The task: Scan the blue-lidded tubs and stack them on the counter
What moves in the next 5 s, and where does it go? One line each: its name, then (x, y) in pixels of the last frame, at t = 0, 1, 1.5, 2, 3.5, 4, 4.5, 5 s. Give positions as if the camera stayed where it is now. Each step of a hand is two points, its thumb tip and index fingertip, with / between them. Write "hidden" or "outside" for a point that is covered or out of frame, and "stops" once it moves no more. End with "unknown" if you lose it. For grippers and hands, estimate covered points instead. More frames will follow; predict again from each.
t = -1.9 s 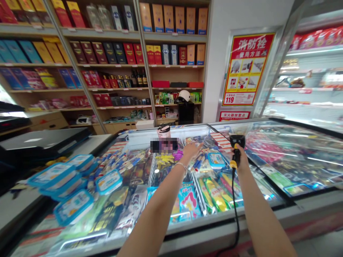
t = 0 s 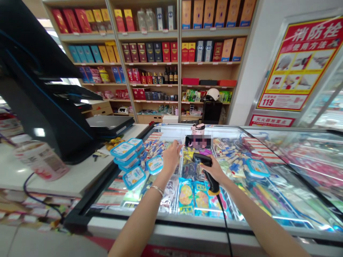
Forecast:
black and yellow barcode scanner: (207, 170) (264, 151) (283, 164) (284, 163) (201, 193) (206, 193) (200, 193) (296, 201)
blue-lidded tub: (155, 165) (155, 165) (155, 165) (155, 165) (172, 178) (177, 172) (169, 171) (247, 183)
small wrapped snack stick: (178, 146) (202, 147) (232, 156) hidden hidden hidden hidden hidden
left hand: (181, 145)/(178, 146) (204, 150)/(204, 148) (234, 158)/(232, 156) (230, 151)/(231, 151) (185, 171)/(183, 170) (188, 169)/(180, 170) (179, 167)/(170, 171) (255, 193)/(239, 168)
right hand: (199, 165)/(204, 159) (261, 145)/(261, 146) (283, 157)/(281, 162) (284, 157)/(283, 162) (202, 195)/(201, 180) (210, 199)/(205, 182) (204, 198)/(201, 182) (287, 192)/(300, 189)

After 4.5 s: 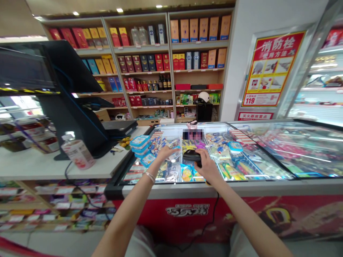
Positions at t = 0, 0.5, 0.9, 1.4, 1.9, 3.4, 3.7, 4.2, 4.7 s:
black and yellow barcode scanner: (195, 159) (252, 158) (258, 158) (230, 138) (197, 147) (197, 152) (197, 151) (198, 152) (198, 148)
blue-lidded tub: (173, 151) (225, 153) (227, 151) (224, 151) stops
left hand: (180, 149)/(173, 154) (231, 160)/(222, 147) (233, 157)/(225, 147) (181, 134)/(178, 132) unknown
right hand: (197, 162)/(194, 152) (246, 153)/(256, 152) (253, 153)/(256, 155) (226, 134)/(230, 135) (194, 143)/(198, 142) (191, 148)/(196, 144) (192, 148)/(196, 144) (192, 148)/(197, 144) (193, 144)/(199, 141)

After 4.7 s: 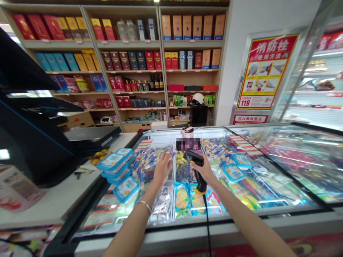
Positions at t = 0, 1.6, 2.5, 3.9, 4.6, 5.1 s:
black and yellow barcode scanner: (197, 168) hidden (197, 165) (209, 156) (260, 158) (264, 158)
small wrapped snack stick: (169, 157) (187, 139) hidden hidden hidden hidden
small wrapped snack stick: hidden hidden hidden (168, 156) (209, 153) hidden
left hand: (172, 159)/(173, 157) (191, 138)/(190, 138) (150, 165)/(152, 166) (173, 155)/(171, 156) (213, 153)/(212, 152) (193, 174)/(194, 167)

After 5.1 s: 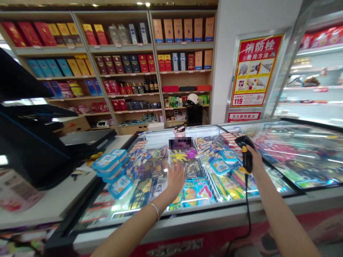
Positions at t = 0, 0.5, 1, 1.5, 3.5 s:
black and yellow barcode scanner: (246, 151) (201, 149) (185, 166) (184, 167) (245, 152)
small wrapped snack stick: hidden hidden (151, 156) (157, 158) (201, 147)
left hand: (184, 171)/(185, 164) (146, 162)/(147, 162) (154, 155)/(153, 154) (154, 156)/(156, 152) (203, 147)/(203, 146)
right hand: (245, 146)/(244, 148) (196, 144)/(201, 142) (178, 162)/(182, 158) (177, 162)/(182, 157) (246, 145)/(244, 149)

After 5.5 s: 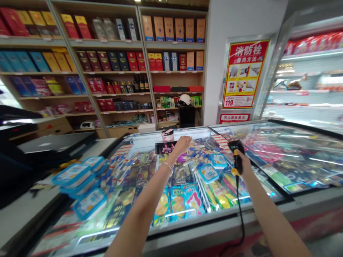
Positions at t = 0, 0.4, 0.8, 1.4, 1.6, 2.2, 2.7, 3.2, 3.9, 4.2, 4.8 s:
black and yellow barcode scanner: (237, 154) (201, 152) (169, 171) (170, 174) (167, 178) (168, 176) (169, 170) (235, 155) (237, 158) (237, 158) (177, 159)
small wrapped snack stick: hidden hidden hidden (124, 166) (129, 161) (139, 161) (141, 159) (178, 150) (188, 150) hidden hidden
left hand: (189, 139)/(191, 140) (129, 160)/(126, 160) (118, 173)/(121, 175) (125, 171)/(126, 172) (132, 163)/(132, 162) (138, 161)/(138, 159) (142, 163)/(143, 160) (182, 153)/(179, 153) (188, 151)/(190, 151) (178, 147)/(179, 145) (123, 166)/(125, 165)
right hand: (235, 149)/(236, 152) (197, 147)/(202, 145) (161, 166)/(168, 161) (162, 170)/(167, 165) (159, 173)/(165, 166) (160, 172)/(166, 164) (163, 164)/(170, 156) (230, 153)/(231, 151) (233, 154)/(233, 155) (234, 153)/(234, 152) (171, 154)/(175, 147)

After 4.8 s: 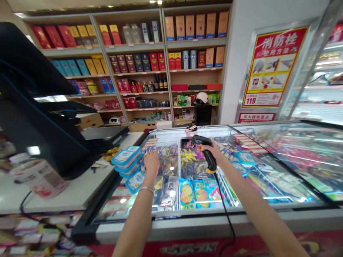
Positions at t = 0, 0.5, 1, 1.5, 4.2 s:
black and yellow barcode scanner: (207, 151) (198, 165) (198, 165) (198, 165) hidden
left hand: (156, 154)/(156, 154) (156, 157)/(157, 156) (165, 148)/(165, 148) (168, 149)/(168, 148) (154, 153)/(154, 151)
right hand: (202, 146)/(203, 141) (192, 161)/(194, 156) stops

